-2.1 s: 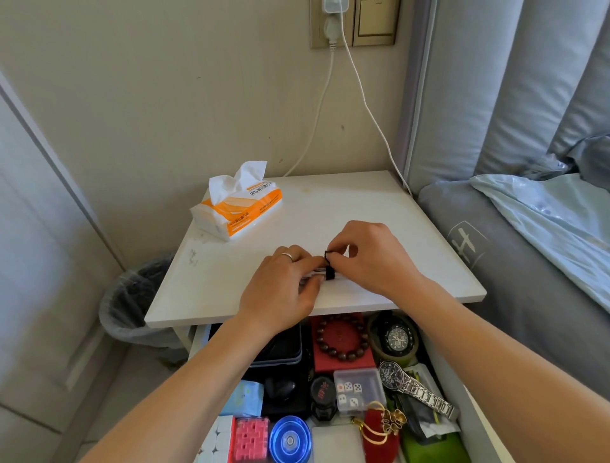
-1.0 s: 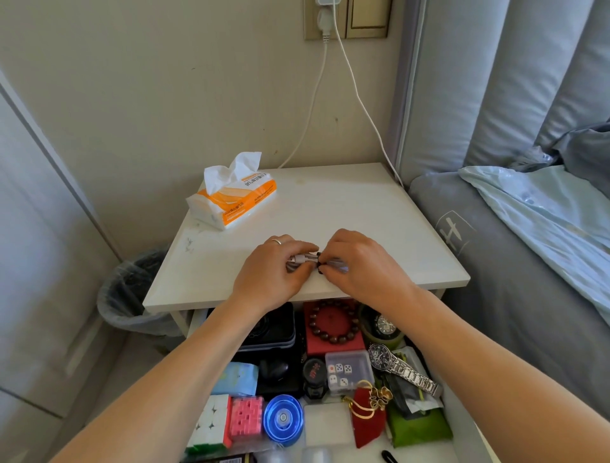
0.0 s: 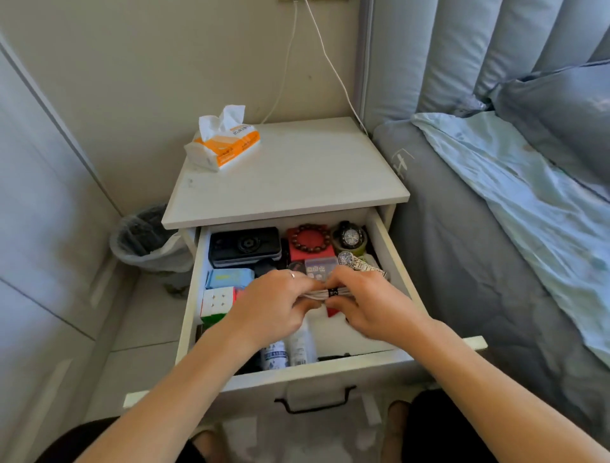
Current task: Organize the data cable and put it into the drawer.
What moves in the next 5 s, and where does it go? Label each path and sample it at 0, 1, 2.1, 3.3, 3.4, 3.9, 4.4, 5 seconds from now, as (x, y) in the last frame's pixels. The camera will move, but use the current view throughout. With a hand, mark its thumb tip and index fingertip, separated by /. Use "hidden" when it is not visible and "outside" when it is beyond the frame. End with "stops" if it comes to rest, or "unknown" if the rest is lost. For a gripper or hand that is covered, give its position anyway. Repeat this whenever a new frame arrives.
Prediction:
coiled white data cable with black tie: (330, 292) (337, 323) (354, 344) stops
silver metal wristwatch: (358, 264) (358, 264) hidden (375, 271) (367, 273) hidden hidden (317, 291)
black flashlight wrist strap: (334, 357) (368, 333) (402, 310) (410, 313) stops
left hand: (319, 299)/(331, 285) (328, 320)/(329, 323) (382, 276)/(389, 278) (365, 253)/(370, 257) (368, 254)/(371, 256) (361, 277)/(363, 270) (363, 249)/(360, 252) (321, 276)/(327, 283)
right hand: (326, 298)/(326, 288) (376, 324)/(371, 316) (406, 295)/(409, 292) (401, 283)/(400, 279) (402, 281)/(402, 276) (399, 278)/(400, 275) (400, 279)/(399, 276) (351, 325)/(339, 310)

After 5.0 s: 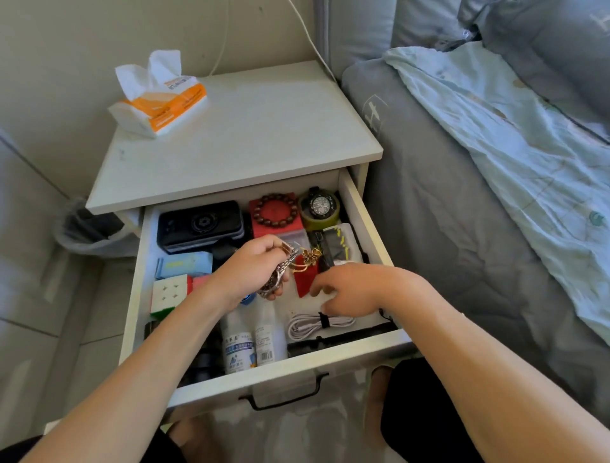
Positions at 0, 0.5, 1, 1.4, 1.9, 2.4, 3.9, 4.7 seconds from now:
silver metal wristwatch: (279, 271) (293, 294) (317, 293) (318, 300) (317, 305) (319, 305) (323, 304) (308, 306)
left hand: (283, 254)/(289, 261) (292, 293)/(302, 287) (315, 295)/(318, 290) (309, 304)/(312, 290) (314, 303)/(294, 295) (308, 311)/(294, 297) (307, 324)/(307, 311) (295, 294)/(296, 298)
right hand: (319, 305)/(307, 288) (322, 306)/(313, 298) (340, 283)/(340, 289) (351, 294)/(345, 292) (343, 305)/(343, 296) (356, 293)/(350, 282) (347, 324)/(345, 315) (320, 300)/(315, 293)

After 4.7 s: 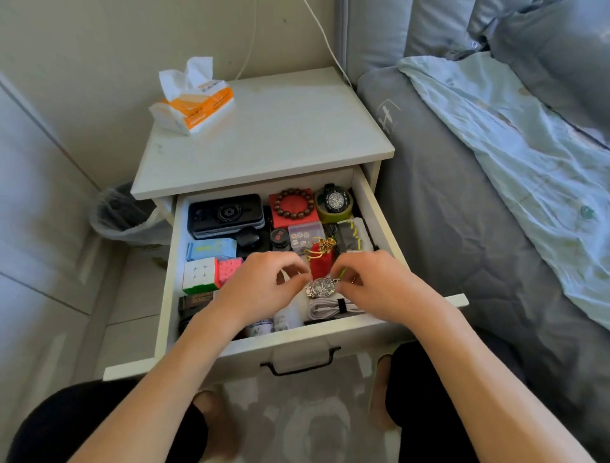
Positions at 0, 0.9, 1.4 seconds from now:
white drawer with black handle: (286, 272) (272, 272) (270, 220)
left hand: (310, 276)/(312, 279) (234, 326)/(236, 324) (231, 250)/(228, 237)
right hand: (333, 282)/(328, 276) (281, 306)/(289, 282) (290, 252)/(291, 251)

